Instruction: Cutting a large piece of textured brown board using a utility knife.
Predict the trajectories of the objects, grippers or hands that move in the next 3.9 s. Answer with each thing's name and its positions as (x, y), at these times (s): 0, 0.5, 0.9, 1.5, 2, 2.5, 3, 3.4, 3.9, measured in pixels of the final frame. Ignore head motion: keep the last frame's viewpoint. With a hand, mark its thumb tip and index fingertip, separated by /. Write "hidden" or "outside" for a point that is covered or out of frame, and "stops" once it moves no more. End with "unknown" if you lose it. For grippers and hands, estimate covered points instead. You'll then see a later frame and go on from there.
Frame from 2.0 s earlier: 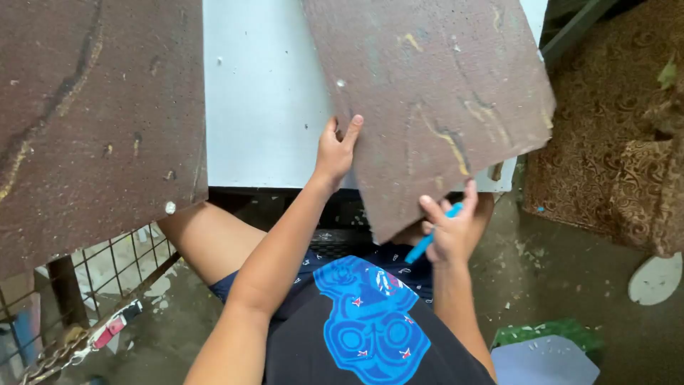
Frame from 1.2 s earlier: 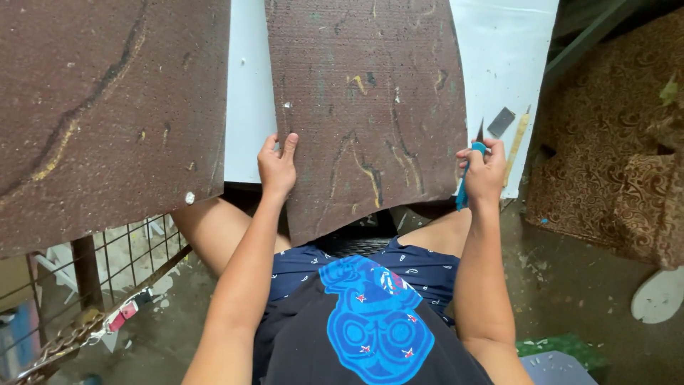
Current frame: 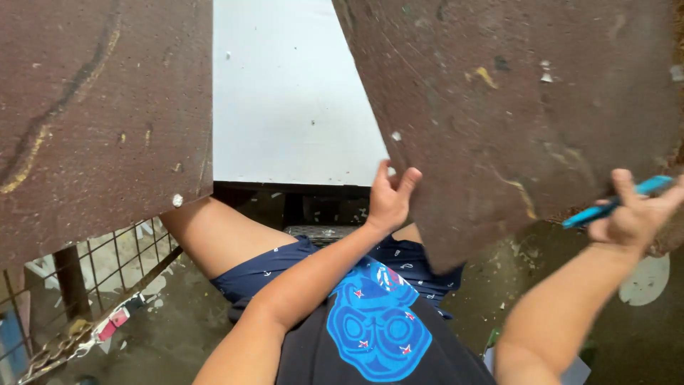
brown textured board with a curved edge: (508, 91) (438, 131) (397, 102) (408, 106) stops
blue utility knife: (618, 202) (668, 98) (550, 0) (574, 14) outside (441, 23) (496, 3) outside outside
left hand: (414, 171)/(404, 166) (391, 212)/(390, 209) (369, 186)/(389, 197) (406, 65)/(398, 20) (409, 62)/(399, 19) (407, 63)/(396, 20) (407, 63)/(396, 20) (407, 63)/(396, 20) (414, 59)/(397, 14)
right hand: (617, 169)/(683, 170) (627, 77)/(681, 32) outside outside (517, 10)/outside (441, 40)/(450, 3) (489, 18)/outside (510, 10)/outside (507, 11)/outside

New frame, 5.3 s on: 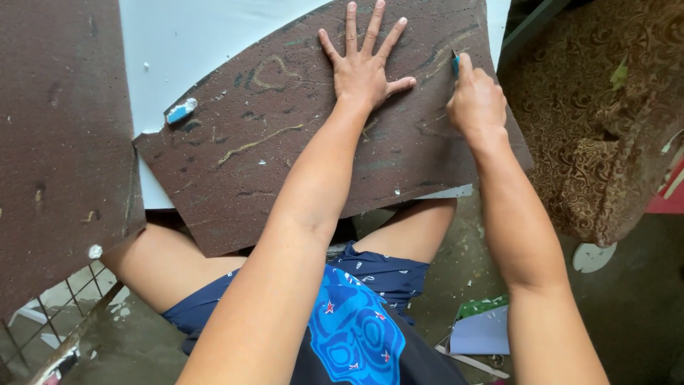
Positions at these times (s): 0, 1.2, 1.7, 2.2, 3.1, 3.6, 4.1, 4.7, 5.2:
brown textured board with a curved edge: (342, 123) (346, 125) (346, 126) (324, 130) (321, 131) (350, 71) (362, 96) (300, 102) (372, 131)
blue utility knife: (456, 66) (469, 174) (470, 191) (544, 196) hidden hidden (594, 214) (541, 188) (550, 216)
narrow brown board strip: hidden hidden hidden (494, 114) hidden hidden (609, 155) (538, 87) (596, 165)
left hand: (417, 83)/(404, 18) (420, 80)/(400, 26) (420, 81)/(398, 32) (418, 81)/(397, 31) (296, 74)/(253, 41) (245, 4)/outside (241, 30)/(241, 8) (183, 12)/outside (358, 10)/outside
right hand: (461, 83)/(465, 56) (471, 192)/(475, 165) (476, 213)/(478, 184) (525, 197)/(541, 189) unknown

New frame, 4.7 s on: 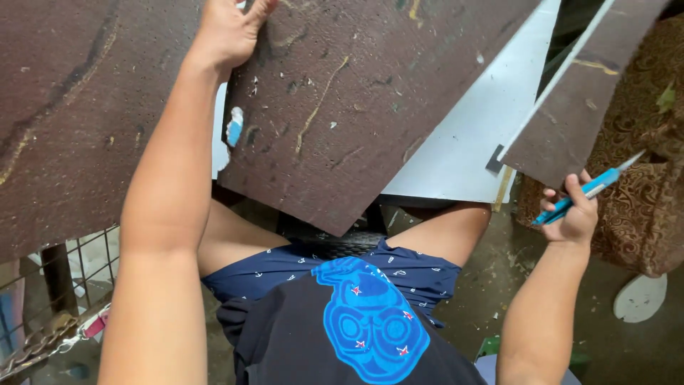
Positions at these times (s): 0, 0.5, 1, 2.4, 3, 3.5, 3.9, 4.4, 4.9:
brown textured board with a curved edge: (358, 86) (419, 118) (425, 81) (456, 124) (350, 57) (342, 75) (346, 88) (349, 95) (347, 97)
blue utility knife: (582, 194) (593, 214) (483, 210) (667, 206) (643, 118) (548, 131) (556, 111) (446, 120) (447, 118)
narrow brown board strip: (582, 91) (644, 156) (566, 167) (672, 157) (624, 56) (509, 76) stops
left hand: outside (422, 4)/outside (317, 51)/(289, 27) (401, 31)/(390, 9) (242, 25)/(243, 17) (251, 97)/(245, 91) (261, 124)/(250, 107) (268, 138)/(260, 115) (290, 113)/(280, 86)
right hand: (574, 175)/(583, 173) (588, 206)/(583, 169) (481, 189)/(477, 197) (659, 188)/(671, 200) (610, 106)/(639, 110) (525, 137)/(532, 120) (532, 116)/(549, 104) (432, 127)/(442, 111) (428, 128)/(438, 111)

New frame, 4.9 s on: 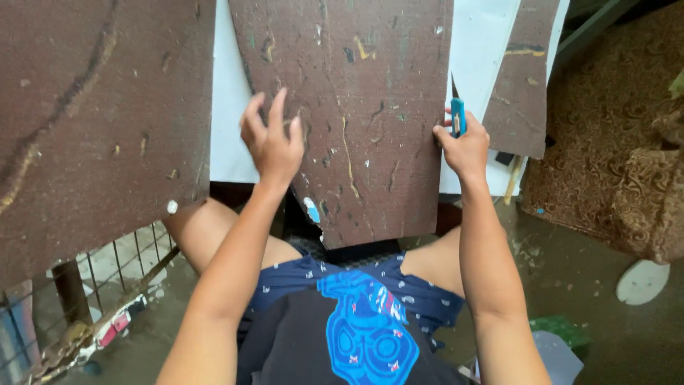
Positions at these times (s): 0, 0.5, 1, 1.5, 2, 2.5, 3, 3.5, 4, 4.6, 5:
brown textured board with a curved edge: (353, 96) (345, 83) (347, 86) (345, 73) (345, 70) stops
blue utility knife: (457, 117) (446, 102) (459, 29) outside stops
left hand: (295, 116)/(285, 89) (368, 51)/(357, 8) (375, 49)/(354, 6) (383, 47)/outside (382, 49)/outside (382, 48)/outside (381, 49)/outside (391, 46)/(379, 2) stops
right hand: (437, 127)/(448, 110) (439, 113)/(441, 102) (450, 43)/(470, 12) (447, 11)/outside (445, 10)/outside (447, 12)/outside (446, 10)/outside (447, 10)/outside (446, 8)/outside (447, 9)/outside (444, 10)/outside

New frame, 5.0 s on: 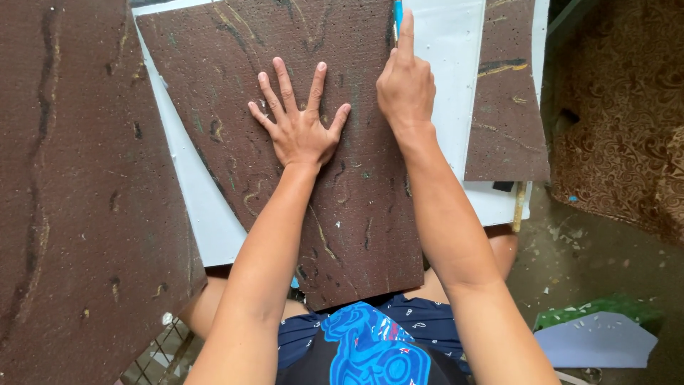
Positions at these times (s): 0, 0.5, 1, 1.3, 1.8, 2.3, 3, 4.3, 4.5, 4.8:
blue utility knife: (399, 19) (397, 21) (398, 24) (398, 25) (398, 27) (398, 33) (399, 38) (402, 59) (402, 63) (402, 66)
right hand: (395, 52)/(410, 11) (396, 54)/(409, 13) (397, 56)/(410, 17) (396, 57)/(410, 18) (397, 59)/(411, 21) (397, 64)/(411, 28) (398, 70)/(412, 34) (400, 90)/(414, 56) (399, 94)/(414, 59) (400, 97)/(414, 63)

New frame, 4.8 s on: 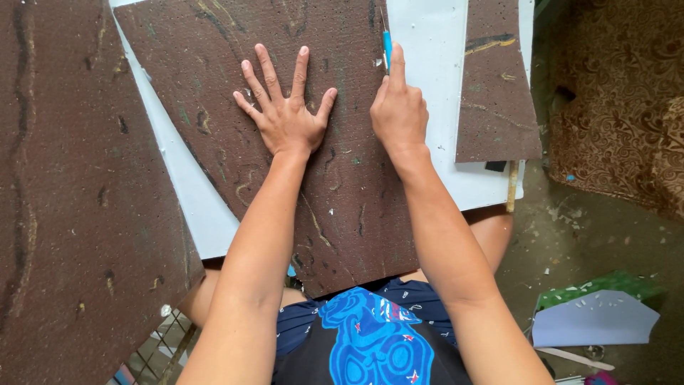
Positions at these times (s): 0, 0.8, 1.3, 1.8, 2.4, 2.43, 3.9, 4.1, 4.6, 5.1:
brown textured board with a curved edge: (294, 126) (294, 125) (295, 124) (295, 124) (295, 123) (295, 123) (298, 108) (284, 110) stops
blue utility knife: (387, 48) (389, 61) (391, 75) (392, 83) (395, 99) (395, 99) (391, 55) stops
left hand: (335, 89)/(302, 49) (336, 89)/(302, 48) (335, 88)/(302, 48) (335, 88)/(302, 47) (335, 87)/(302, 47) (334, 87)/(302, 47) (235, 56)/(197, 28) (344, 89)/(325, 47) (362, 97)/(345, 55) (362, 97)/(344, 55)
right hand: (387, 81)/(400, 44) (388, 92)/(401, 57) (389, 104)/(402, 70) (390, 112)/(402, 78) (393, 127)/(405, 95) (393, 128)/(405, 96) (388, 84)/(402, 47) (386, 79)/(399, 38) (389, 77)/(399, 38) (387, 84)/(399, 46)

